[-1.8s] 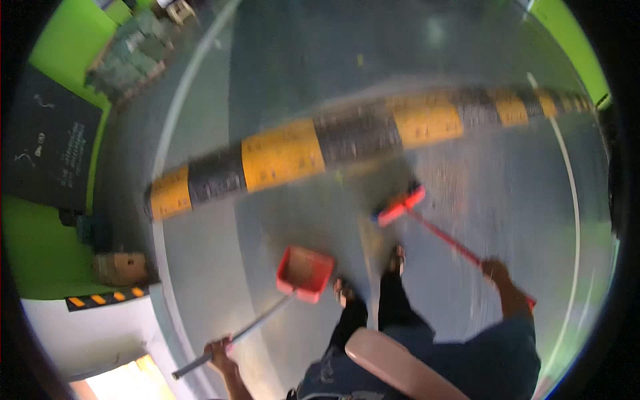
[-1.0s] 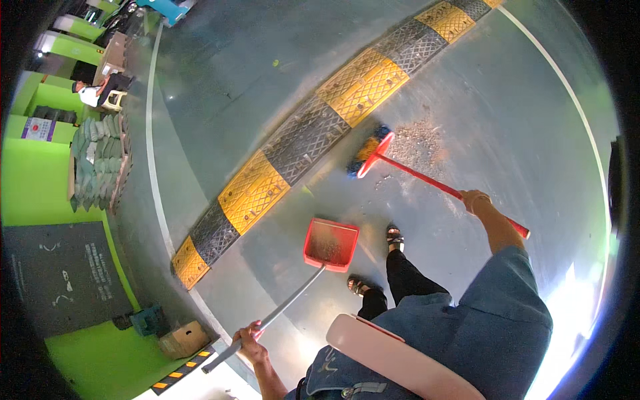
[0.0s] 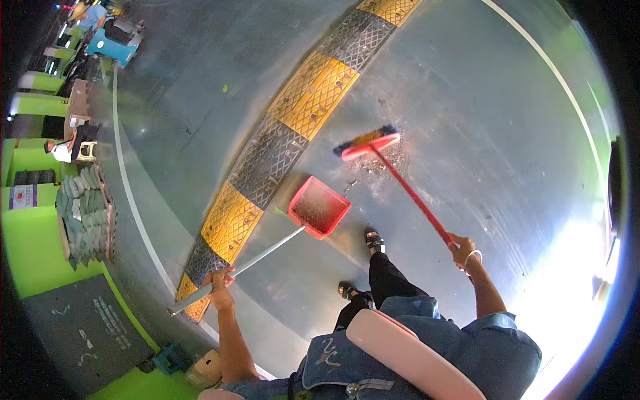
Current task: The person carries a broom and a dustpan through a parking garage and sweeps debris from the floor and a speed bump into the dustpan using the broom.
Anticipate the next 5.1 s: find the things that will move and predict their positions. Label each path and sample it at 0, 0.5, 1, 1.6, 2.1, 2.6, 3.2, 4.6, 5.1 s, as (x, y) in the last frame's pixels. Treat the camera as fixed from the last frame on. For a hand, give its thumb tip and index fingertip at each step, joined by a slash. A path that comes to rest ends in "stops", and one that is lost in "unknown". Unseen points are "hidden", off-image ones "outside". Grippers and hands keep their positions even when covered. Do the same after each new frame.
red broom: (376, 151) (401, 132) (393, 177) (370, 206) (404, 175) (360, 212) (356, 203) (401, 177) (427, 190)
red long-handled dustpan: (318, 208) (324, 211) (297, 247) (300, 261) (332, 224) (318, 238) (312, 237) (336, 228) (353, 221)
left hand: (220, 273)/(224, 278) (218, 272)/(223, 277) (214, 272)/(214, 282) (249, 237)/(248, 243) (279, 188)/(282, 202) (274, 200)/(274, 216) (263, 203)/(264, 215) (242, 214)/(238, 223) (237, 219)/(233, 228)
right hand: (448, 241)/(447, 231) (426, 214)/(427, 217) (418, 281)/(420, 272) (366, 286)/(369, 276) (406, 265)/(409, 254) (406, 309)/(406, 295) (408, 290)/(406, 272) (411, 278)/(413, 262) (404, 283)/(412, 272)

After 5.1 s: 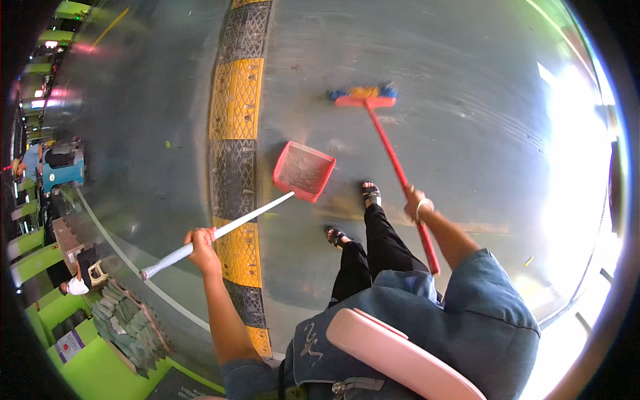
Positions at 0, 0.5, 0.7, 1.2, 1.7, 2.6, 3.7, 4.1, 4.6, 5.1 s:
red broom: (369, 108) (398, 130) (443, 147) (315, 185) (284, 174) (272, 143) (305, 257) (306, 238) (290, 256) (382, 210)
red long-handled dustpan: (303, 172) (299, 188) (287, 201) (262, 236) (262, 251) (277, 249) (295, 305) (292, 309) (300, 300) (324, 299)
left hand: (201, 229)/(202, 239) (202, 233)/(201, 243) (209, 236)/(211, 240) (226, 215)/(229, 223) (224, 216)/(226, 220) (230, 284)/(233, 290) (247, 320)/(251, 328) (249, 332)/(252, 337) (251, 342)/(253, 346) (254, 365)/(257, 370)
right hand: (407, 205)/(409, 190) (435, 240)/(435, 220) (440, 207)/(443, 202) (377, 243)/(376, 242) (392, 226)/(391, 225) (359, 191)/(354, 185) (395, 297)/(389, 287) (394, 303)/(387, 292) (389, 306)/(379, 291) (480, 238)/(475, 227)

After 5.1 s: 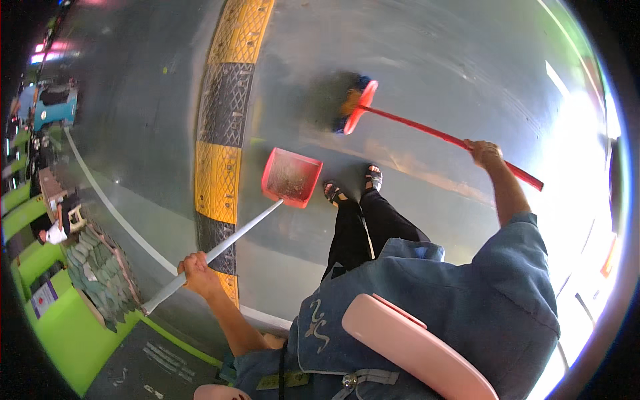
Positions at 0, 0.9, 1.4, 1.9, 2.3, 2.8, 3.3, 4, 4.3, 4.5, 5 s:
red broom: (367, 109) (488, 122) (464, 124) (465, 74) (469, 146) (514, 133) (450, 129) (404, 169) (413, 176) (400, 161) (391, 150)
red long-handled dustpan: (291, 178) (460, 109) (468, 96) (452, 86) (440, 71) (421, 66) (383, 70) (372, 75) (367, 75) (368, 74) (376, 73)
left hand: (192, 256)/(193, 265) (393, 52)/(389, 56) (413, 21)/(407, 19) (408, 13)/(402, 12) outside outside outside outside outside outside (382, 9)/(378, 8)
right hand: (473, 153)/(466, 142) (468, 200)/(469, 192) (425, 245)/(431, 226) (433, 199)/(438, 183) (426, 248)/(430, 240) (469, 170)/(472, 167) (389, 167)/(398, 167) (333, 167)/(345, 170) (354, 157)/(358, 162) (349, 133)/(354, 139) (369, 116)/(369, 120)

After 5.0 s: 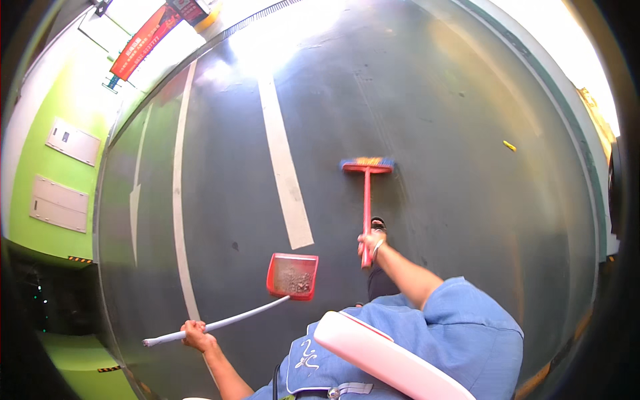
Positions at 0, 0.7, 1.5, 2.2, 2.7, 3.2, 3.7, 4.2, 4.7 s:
red broom: (367, 174) (420, 309) (471, 251) outside (502, 377) outside outside hidden hidden
red long-handled dustpan: (292, 277) (328, 302) (391, 339) (396, 386) (403, 398) (387, 389) outside outside outside
left hand: (190, 322)/(192, 327) (230, 325)/(228, 332) (264, 356)/(263, 362) (280, 385)/(272, 391) outside (320, 354)/(314, 359) (275, 385)/(268, 388) (281, 396)/(276, 396) outside
right hand: (358, 239)/(362, 234) outside/(395, 398) (454, 327)/(455, 325) outside outside outside outside outside outside

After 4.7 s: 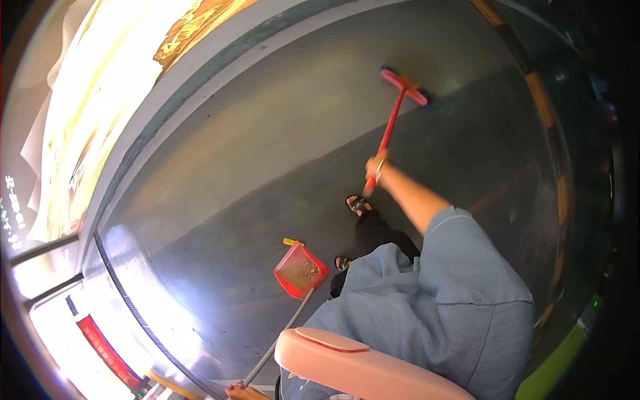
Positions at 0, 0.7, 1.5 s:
red broom: (402, 95) (185, 141) (177, 215)
red long-handled dustpan: (300, 271) (242, 267) (241, 306)
left hand: (227, 382)/(232, 386) (233, 371)/(235, 374) outside
right hand: (367, 164)/(368, 165) (249, 176)/(253, 175) (241, 248)/(239, 246)

